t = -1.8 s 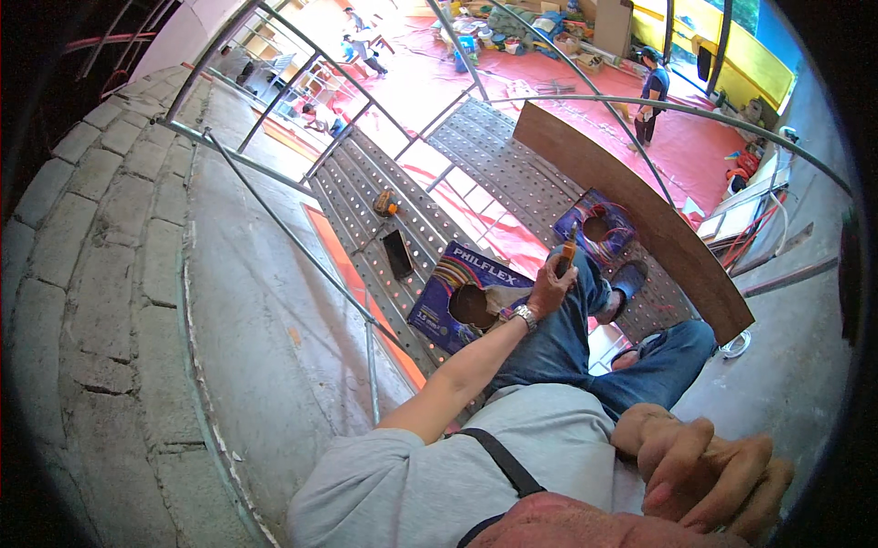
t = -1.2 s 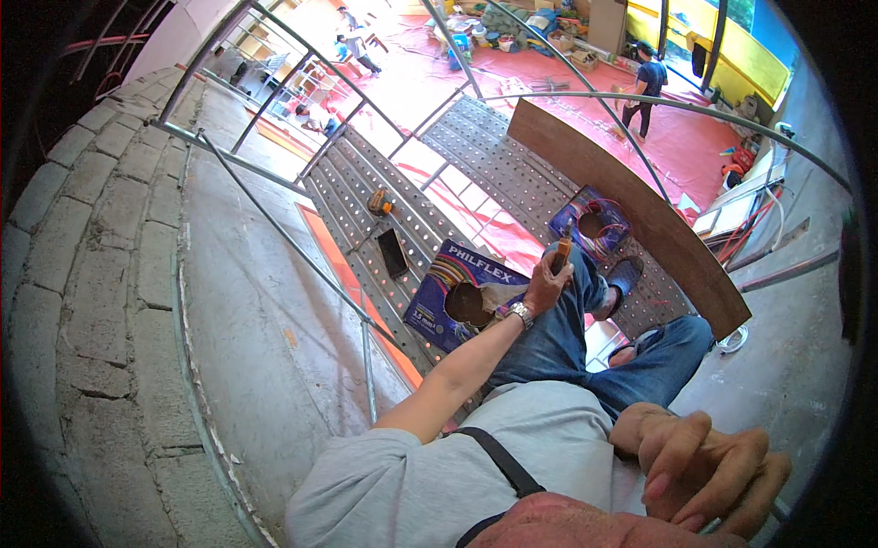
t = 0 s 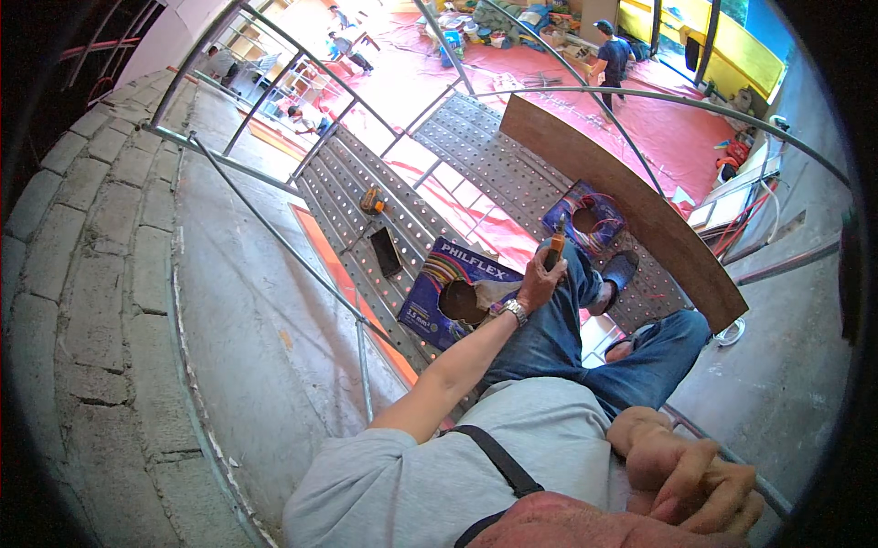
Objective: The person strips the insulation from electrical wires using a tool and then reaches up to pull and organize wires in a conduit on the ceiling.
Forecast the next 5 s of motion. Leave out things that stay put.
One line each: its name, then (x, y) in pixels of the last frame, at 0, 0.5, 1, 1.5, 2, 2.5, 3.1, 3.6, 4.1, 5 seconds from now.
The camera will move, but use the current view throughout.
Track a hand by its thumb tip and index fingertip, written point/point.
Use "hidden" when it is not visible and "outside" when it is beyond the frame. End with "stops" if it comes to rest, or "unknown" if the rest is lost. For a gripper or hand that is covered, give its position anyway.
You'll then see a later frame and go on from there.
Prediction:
right hand: outside outside/(719, 538) outside/(700, 547) outside/(713, 545) unknown

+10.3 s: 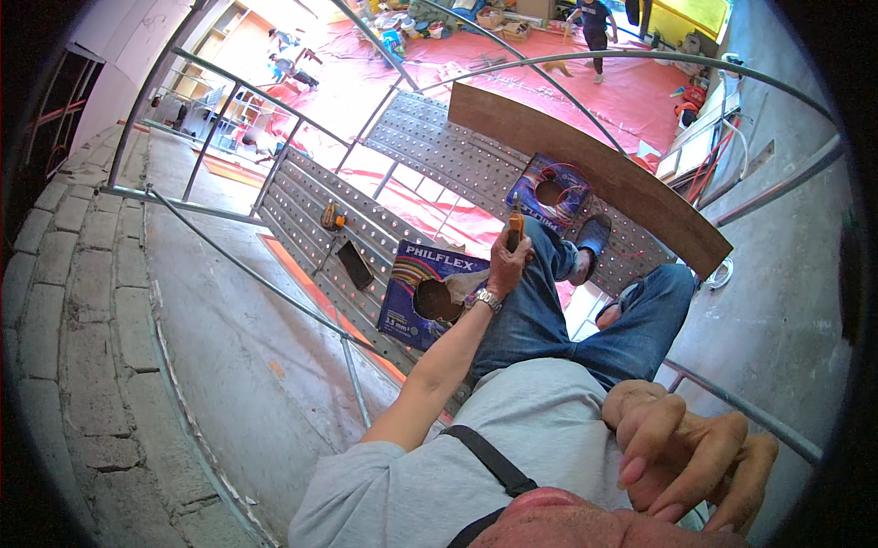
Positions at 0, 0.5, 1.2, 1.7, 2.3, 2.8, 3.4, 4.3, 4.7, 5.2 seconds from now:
orange and black pliers: (514, 226) (517, 227) (513, 229) (513, 229) (511, 230) (512, 231) (514, 227) (577, 283) stops
left hand: (529, 238)/(526, 239) (531, 238)/(528, 240) (528, 238)/(525, 241) (527, 238)/(524, 239) (526, 237)/(524, 238) (525, 237)/(524, 238) (527, 238)/(526, 240) (587, 298)/(578, 300) (582, 282)/(586, 298) (584, 298)/(585, 305)
right hand: outside outside outside (725, 436)/(698, 464) (555, 500)/(537, 454) (651, 282)/(670, 260) (651, 272)/(677, 262) stops

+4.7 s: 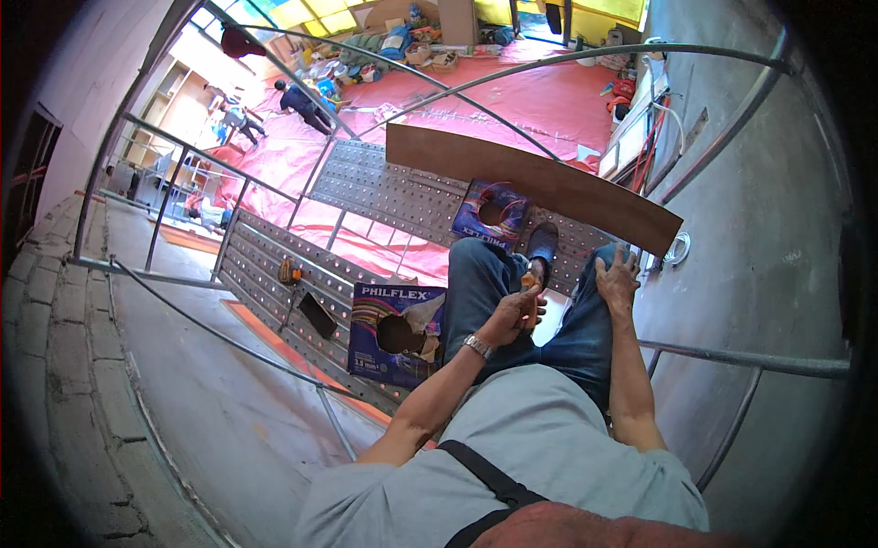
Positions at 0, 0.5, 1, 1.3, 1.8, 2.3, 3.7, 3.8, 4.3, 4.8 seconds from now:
orange and black pliers: (530, 292) (530, 295) (543, 290) (540, 289) (560, 282) (600, 232) (581, 238) (584, 236) (579, 236) (570, 243)
left hand: (535, 287)/(543, 301) (540, 301)/(543, 308) (553, 309)/(545, 304) (550, 319)/(545, 305) (503, 281)/(501, 270) (495, 271)/(492, 261) stops
right hand: (600, 262)/(623, 245) (602, 262)/(625, 246) (546, 286)/(551, 280) (538, 295)/(533, 295) (558, 285)/(554, 282) (606, 232)/(592, 234) (577, 240)/(573, 247) (579, 239)/(575, 245) (575, 238)/(570, 245) (575, 236)/(564, 243)

